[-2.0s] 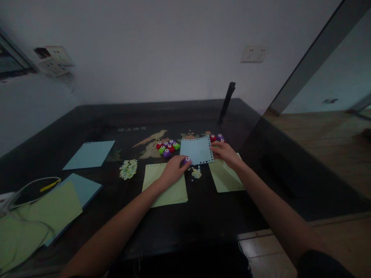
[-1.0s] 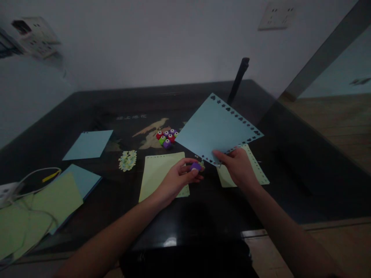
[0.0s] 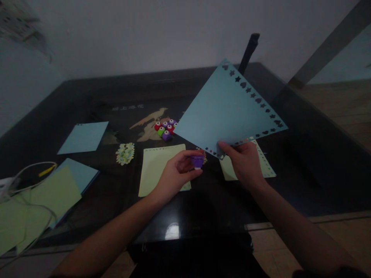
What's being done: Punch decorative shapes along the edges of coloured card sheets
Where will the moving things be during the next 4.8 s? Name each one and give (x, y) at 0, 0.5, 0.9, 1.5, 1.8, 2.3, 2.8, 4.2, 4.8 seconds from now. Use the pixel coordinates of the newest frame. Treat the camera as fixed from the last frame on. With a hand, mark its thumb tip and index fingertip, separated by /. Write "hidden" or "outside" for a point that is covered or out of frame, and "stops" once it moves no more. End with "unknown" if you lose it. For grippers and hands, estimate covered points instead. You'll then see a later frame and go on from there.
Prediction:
purple craft punch: (198, 161) (199, 163) (201, 166) (194, 158) (192, 159) (191, 161) (188, 161) (191, 167) (197, 163)
blue card sheet with punched edges: (227, 112) (228, 111) (210, 122) (203, 173) stops
left hand: (203, 171)/(200, 156) (203, 172)/(200, 157) (205, 176)/(202, 159) (191, 154)/(199, 157) (187, 149)/(198, 159) (190, 150)/(195, 164) (188, 149)/(192, 165) (193, 153)/(192, 174) (199, 183)/(195, 184)
right hand: (218, 143)/(218, 145) (219, 142)/(217, 140) (214, 146)/(213, 146) (225, 148)/(225, 137) (206, 164)/(202, 162) (201, 172)/(193, 170) (204, 169)/(194, 167) (192, 175)/(187, 158) (197, 169)/(196, 156)

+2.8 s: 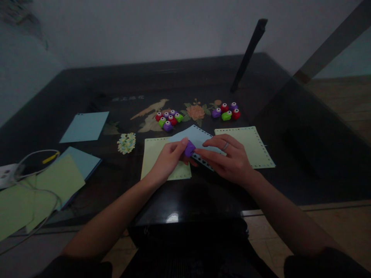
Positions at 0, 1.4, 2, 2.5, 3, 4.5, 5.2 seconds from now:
purple craft punch: (189, 149) (192, 155) (198, 151) (197, 149) (195, 146) (194, 148) (193, 150)
left hand: (190, 137)/(193, 154) (194, 141)/(192, 162) (199, 170)/(196, 172) (200, 157)/(200, 142) (197, 154)/(200, 139) (199, 158)/(197, 139) (196, 152)/(200, 139)
right hand: (205, 157)/(195, 154) (193, 163)/(188, 146) (198, 157)/(197, 144) (198, 157)/(197, 142) (209, 152)/(204, 151) (210, 150)/(203, 150) (215, 140)/(210, 144)

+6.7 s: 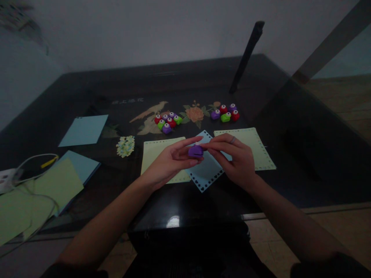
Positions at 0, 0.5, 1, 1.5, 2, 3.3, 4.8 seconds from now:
left hand: (199, 165)/(201, 138) (195, 157)/(199, 138) (192, 153)/(196, 136) (193, 153)/(194, 136) (194, 154)/(194, 138) (199, 159)/(199, 142) (197, 159)/(196, 142)
right hand: (211, 150)/(200, 147) (218, 138)/(213, 138) (210, 157)/(197, 155) (210, 154)/(198, 151) (210, 155)/(198, 152) (214, 169)/(210, 174) (201, 156)/(200, 165)

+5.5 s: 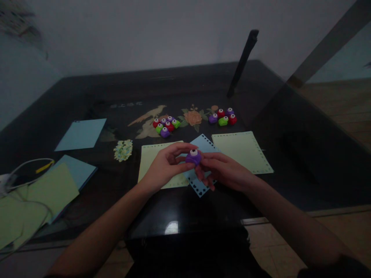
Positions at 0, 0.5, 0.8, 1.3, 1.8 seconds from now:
right hand: (199, 161)/(198, 170) (200, 155)/(200, 170) (206, 148)/(203, 157) (206, 156)/(203, 158) (208, 159)/(203, 159)

